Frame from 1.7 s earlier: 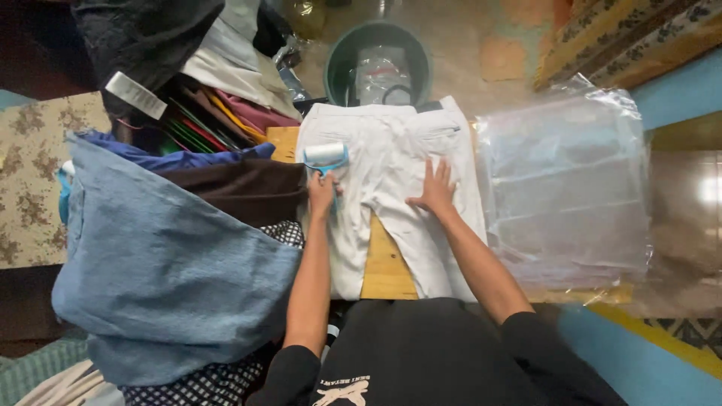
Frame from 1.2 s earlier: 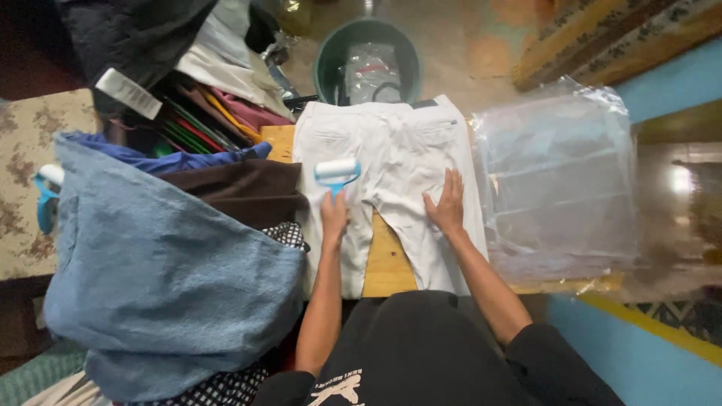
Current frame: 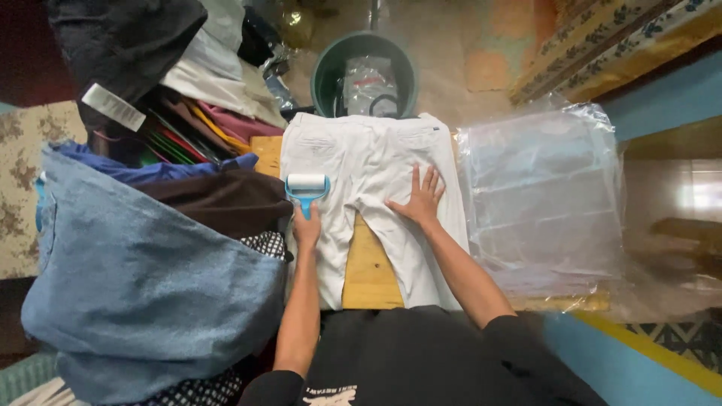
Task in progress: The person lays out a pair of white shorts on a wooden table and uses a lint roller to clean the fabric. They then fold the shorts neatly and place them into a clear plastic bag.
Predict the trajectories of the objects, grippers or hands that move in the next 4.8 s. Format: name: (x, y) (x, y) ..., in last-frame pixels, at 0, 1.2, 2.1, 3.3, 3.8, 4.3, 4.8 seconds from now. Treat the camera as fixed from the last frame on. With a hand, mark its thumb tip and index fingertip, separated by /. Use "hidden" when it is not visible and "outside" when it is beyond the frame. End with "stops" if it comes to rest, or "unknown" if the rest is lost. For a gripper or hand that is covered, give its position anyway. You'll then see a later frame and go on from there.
white shorts (trousers): (372, 194) (370, 189) (371, 202) (369, 199) (377, 206) stops
blue-handled lint roller: (306, 191) (367, 205) (418, 253) (288, 210) (322, 177) (311, 136) (337, 199)
left hand: (313, 202)/(302, 204) (367, 215)/(359, 211) (421, 260)/(407, 252) (299, 226)/(300, 237) (327, 191)/(321, 195) (319, 150)/(307, 147) (339, 209)/(332, 209)
right hand: (385, 205)/(417, 164) (419, 251)/(440, 229) (449, 282)/(443, 273) (350, 208)/(355, 214) (372, 207)/(376, 198) (364, 227)/(369, 179) (352, 247)/(368, 198)

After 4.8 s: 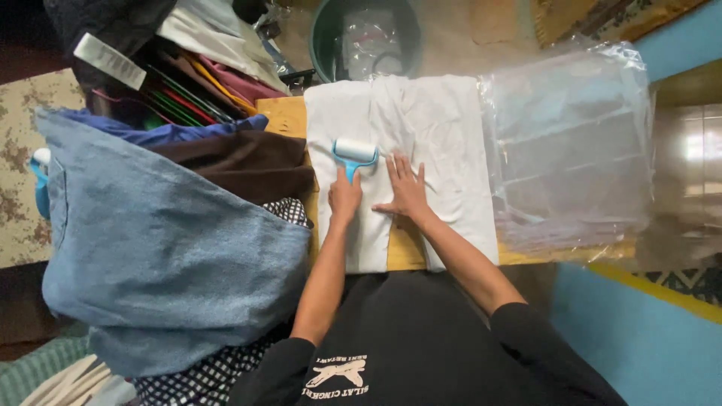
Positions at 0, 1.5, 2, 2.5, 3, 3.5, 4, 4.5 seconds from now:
white shorts (trousers): (400, 164) (402, 174) (402, 174) (402, 174) (396, 170) (390, 197) (398, 198) (411, 195)
blue-handled lint roller: (353, 158) (448, 199) (601, 121) (572, 146) stops
left hand: (356, 169)/(347, 170) (448, 227)/(449, 224) (384, 176)/(381, 168) (356, 189)/(352, 185) (349, 193)/(337, 194) (352, 263)/(337, 262) (326, 184)/(308, 189) (360, 151)/(336, 151)
right hand: (373, 208)/(386, 155) (434, 258)/(435, 240) (568, 170)/(576, 169) (512, 174)/(522, 173) (430, 204)/(442, 177) (448, 252)/(448, 252) (438, 132)/(459, 117) (430, 122)/(434, 123)

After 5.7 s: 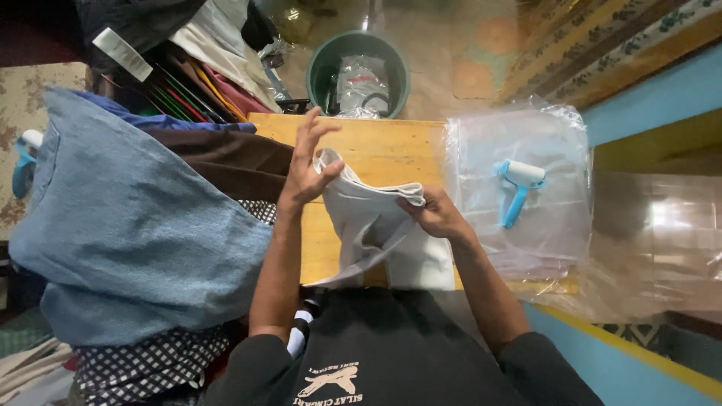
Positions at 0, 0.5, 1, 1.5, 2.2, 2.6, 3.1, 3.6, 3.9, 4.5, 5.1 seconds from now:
white shorts (trousers): (378, 223) (392, 223) (417, 309) (451, 398) (490, 394) outside (451, 394) (392, 209) (370, 192) (370, 191) (370, 186)
left hand: (342, 165)/(338, 133) (370, 209)/(365, 193) (410, 352)/(409, 330) outside outside outside outside/(383, 379) (351, 158)/(337, 141) (348, 143)/(316, 122) (345, 218)/(327, 204) (385, 212)/(377, 191)
right hand: (394, 194)/(401, 207) (445, 188)/(438, 179) (464, 264)/(451, 259) (505, 346)/(494, 349) (548, 365)/(530, 350) (532, 389)/(527, 390) (516, 379)/(521, 382) (444, 148)/(449, 156) (407, 141)/(441, 131) (410, 220)/(419, 213) (511, 196)/(521, 201)

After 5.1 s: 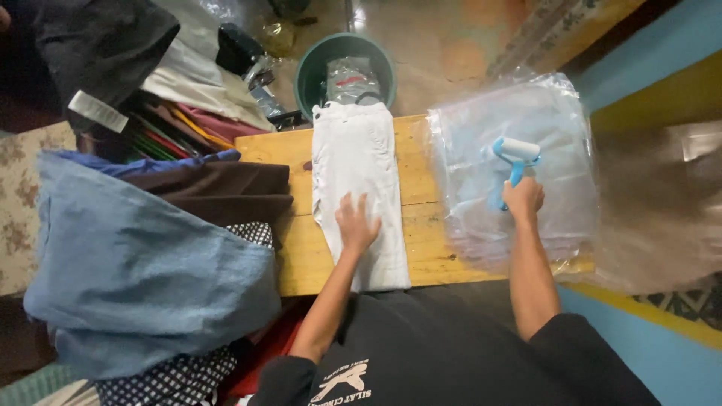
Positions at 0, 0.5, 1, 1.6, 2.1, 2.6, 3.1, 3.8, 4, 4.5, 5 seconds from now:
white shorts (trousers): (359, 194) (365, 208) (369, 213) (372, 224) (373, 222) (372, 222) (371, 222) (370, 220) (370, 214) (370, 212) (371, 208)
blue-handled lint roller: (516, 161) (394, 160) (349, 188) (358, 182) (322, 171) (322, 185) (338, 210) (322, 205) (334, 183) (325, 178) (326, 199)
left hand: (377, 218)/(365, 199) (399, 265)/(385, 238) (352, 190)/(360, 195) (349, 180)/(349, 196) (318, 172)/(315, 175) (319, 190)/(316, 189) (332, 208)/(329, 205) (315, 206)/(316, 203) (326, 191)/(327, 189) (317, 182)/(318, 178) (319, 202)/(314, 198)
right hand: (505, 183)/(517, 186) (394, 185)/(402, 181) (368, 215)/(370, 192) (384, 201)/(384, 165) (384, 203)/(385, 162) (384, 200)/(385, 159) (382, 210)/(385, 182) (379, 206)/(384, 178) (377, 213)/(380, 184) (374, 212)/(381, 181) (375, 204)/(382, 173)

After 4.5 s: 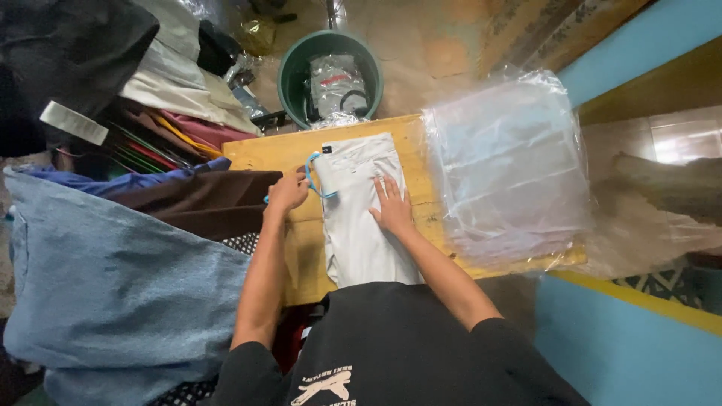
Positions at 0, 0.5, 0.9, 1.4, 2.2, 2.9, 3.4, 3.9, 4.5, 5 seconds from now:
white shorts (trousers): (365, 210) (366, 205) (366, 206) (364, 204) (364, 204) (368, 181) (371, 196) (370, 196) (376, 216) (393, 255)
blue-handled lint roller: (317, 177) (318, 199) (287, 189) (292, 199) stops
left hand: (310, 182)/(310, 178) (313, 202)/(306, 198) (290, 198)/(286, 197) (306, 213)/(284, 204) (336, 242)/(329, 244) (345, 219)/(335, 223) (354, 214)/(346, 213) (355, 216)/(349, 217) (378, 278)/(368, 270) (389, 331)/(368, 295)
right hand: (369, 209)/(375, 178) (369, 201)/(376, 170) (367, 233)/(371, 201) (363, 235)/(369, 201) (398, 228)/(409, 222) (400, 219)/(409, 208) (393, 213)/(406, 203) (392, 217)/(402, 208) (406, 294)/(412, 259) (433, 324)/(423, 301)

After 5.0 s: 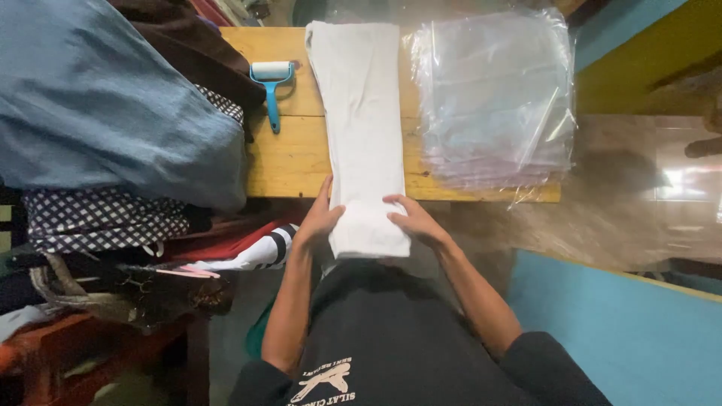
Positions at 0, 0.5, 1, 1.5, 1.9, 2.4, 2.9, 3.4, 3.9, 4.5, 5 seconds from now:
white shorts (trousers): (361, 135) (363, 79) (376, 88) (366, 102) (365, 115) (366, 103) (372, 97) (363, 91) (358, 83) stops
left hand: (343, 207)/(329, 173) (337, 95)/(349, 92) (370, 98)/(362, 103) (351, 146)/(348, 145) (352, 184)/(349, 182) (348, 148)/(347, 134) (350, 75)/(342, 66) (352, 125)/(331, 113) (337, 145)/(333, 143) (331, 154)/(317, 137) (331, 143)/(324, 119)
right hand: (390, 217)/(385, 197) (395, 96)/(390, 104) (402, 109)/(403, 113) (393, 152)/(392, 155) (393, 184)/(393, 186) (387, 140)/(389, 149) (392, 82)/(405, 78) (378, 122)/(396, 119) (382, 145)/(393, 144) (386, 157)/(397, 146) (383, 148)/(391, 127)

